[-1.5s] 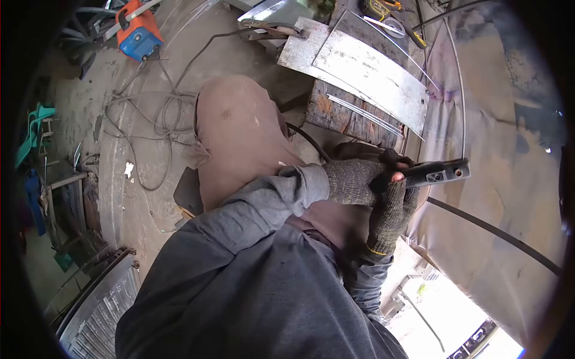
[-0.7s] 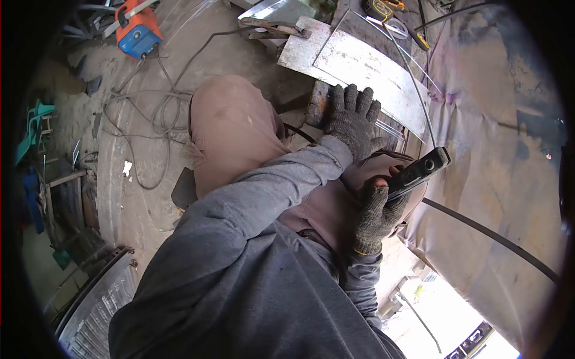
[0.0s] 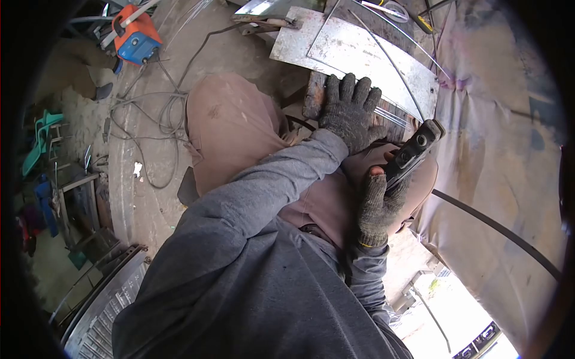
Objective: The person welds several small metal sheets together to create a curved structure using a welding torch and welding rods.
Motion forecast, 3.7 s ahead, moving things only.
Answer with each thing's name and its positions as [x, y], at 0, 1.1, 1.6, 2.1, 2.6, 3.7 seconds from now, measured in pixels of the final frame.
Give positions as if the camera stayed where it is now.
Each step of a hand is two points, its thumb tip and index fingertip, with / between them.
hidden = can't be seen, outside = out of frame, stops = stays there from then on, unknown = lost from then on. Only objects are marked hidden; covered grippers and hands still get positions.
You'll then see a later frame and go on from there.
black electrode holder with welding rod: [411, 154] [404, 124] [388, 94] [388, 95] [388, 92] [372, 148]
left hand: [381, 128]/[376, 90] [379, 126]/[374, 90] [363, 113]/[365, 87] [365, 111]/[368, 87] [359, 123]/[368, 90] [369, 122]/[372, 91]
right hand: [374, 170]/[390, 155] [376, 159]/[405, 145] [368, 134]/[397, 119] [371, 133]/[401, 120] [368, 129]/[401, 114] [350, 183]/[373, 165]

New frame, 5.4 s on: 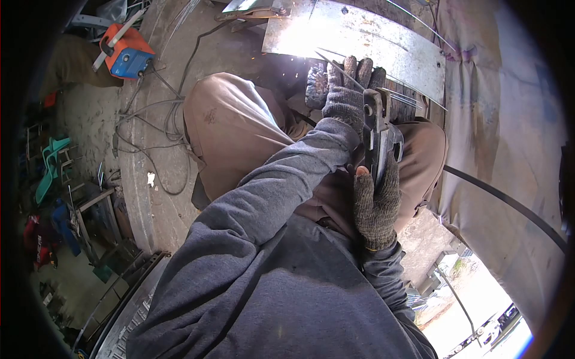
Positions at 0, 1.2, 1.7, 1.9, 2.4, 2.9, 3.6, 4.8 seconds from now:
black electrode holder with welding rod: [376, 133] [375, 134] [375, 133] [375, 133] [380, 136] [373, 134] [390, 133] [429, 152]
left hand: [372, 95]/[375, 72] [376, 97]/[378, 71] [376, 97]/[376, 68] [379, 99]/[382, 71] [376, 98]/[380, 68] [372, 103]/[376, 73] [376, 100]/[377, 70] [386, 148]/[393, 131]
right hand: [359, 172]/[381, 148] [358, 174]/[382, 150] [357, 174]/[383, 151] [356, 173]/[382, 150] [361, 172]/[385, 151] [355, 173]/[381, 149] [365, 170]/[389, 150] [395, 171]/[410, 157]

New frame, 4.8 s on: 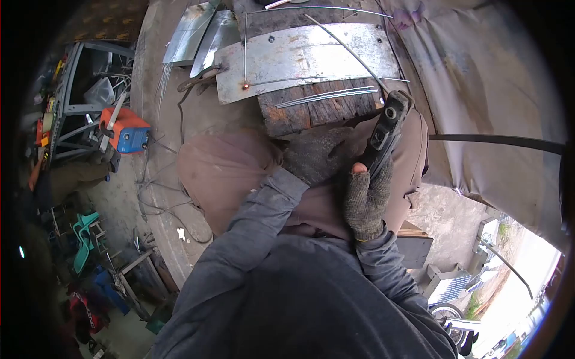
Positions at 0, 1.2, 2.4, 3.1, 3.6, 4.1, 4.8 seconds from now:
black electrode holder with welding rod: [385, 133] [422, 156] [428, 176] [432, 174] stops
U-shaped thin metal rod frame: [246, 49] [244, 48] hidden outside [295, 37] [274, 40] [301, 23]
left hand: [347, 147]/[349, 128] [376, 95]/[373, 77] outside unknown
right hand: [354, 166]/[369, 147] [389, 170]/[407, 153] [410, 183]/[413, 165] [405, 180]/[415, 164] stops

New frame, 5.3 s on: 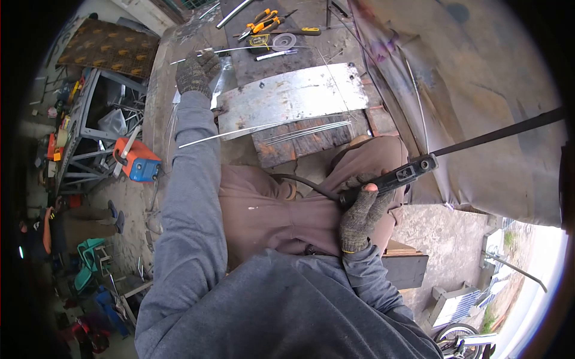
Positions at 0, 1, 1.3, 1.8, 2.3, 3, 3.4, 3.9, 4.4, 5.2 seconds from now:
black electrode holder with welding rod: [397, 177] [391, 176] [386, 174] [393, 173] [393, 172] [390, 172] [390, 173] [389, 171] [392, 169] [378, 172]
U-shaped thin metal rod frame: [335, 81] [346, 86] [345, 86] [358, 80] [362, 77] [360, 73] stops
rusty ground clamp: [218, 111] [218, 111] [218, 111] [218, 111] [218, 111] [218, 111] [218, 111] [218, 111] [218, 111] [201, 122]
left hand: [192, 52]/[200, 52] [208, 95]/[212, 95] [235, 155]/[235, 147] [257, 154]/[257, 145] [268, 153]/[265, 145] [264, 140]/[260, 135] [261, 137]/[260, 132] [209, 122]/[205, 122] [182, 117]/[196, 134] [179, 117]/[194, 120]
right hand: [374, 186]/[386, 173] [369, 183]/[381, 170] [366, 183]/[377, 168] [368, 184]/[382, 172] [366, 183]/[380, 170] [365, 181]/[381, 168] [365, 182]/[377, 169] [366, 181]/[378, 168] [365, 182]/[379, 169] [358, 180]/[379, 167]

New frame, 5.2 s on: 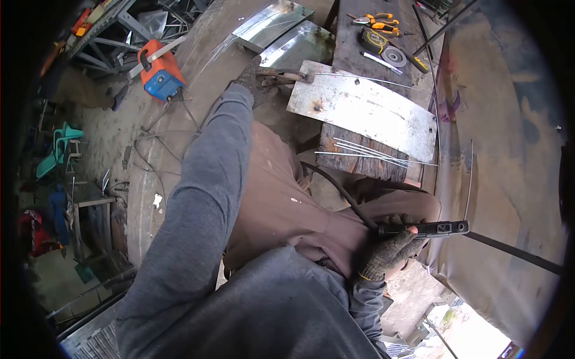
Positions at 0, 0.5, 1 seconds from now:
left hand: [253, 54]/[262, 67] [259, 60]/[265, 67] [251, 63]/[243, 77]

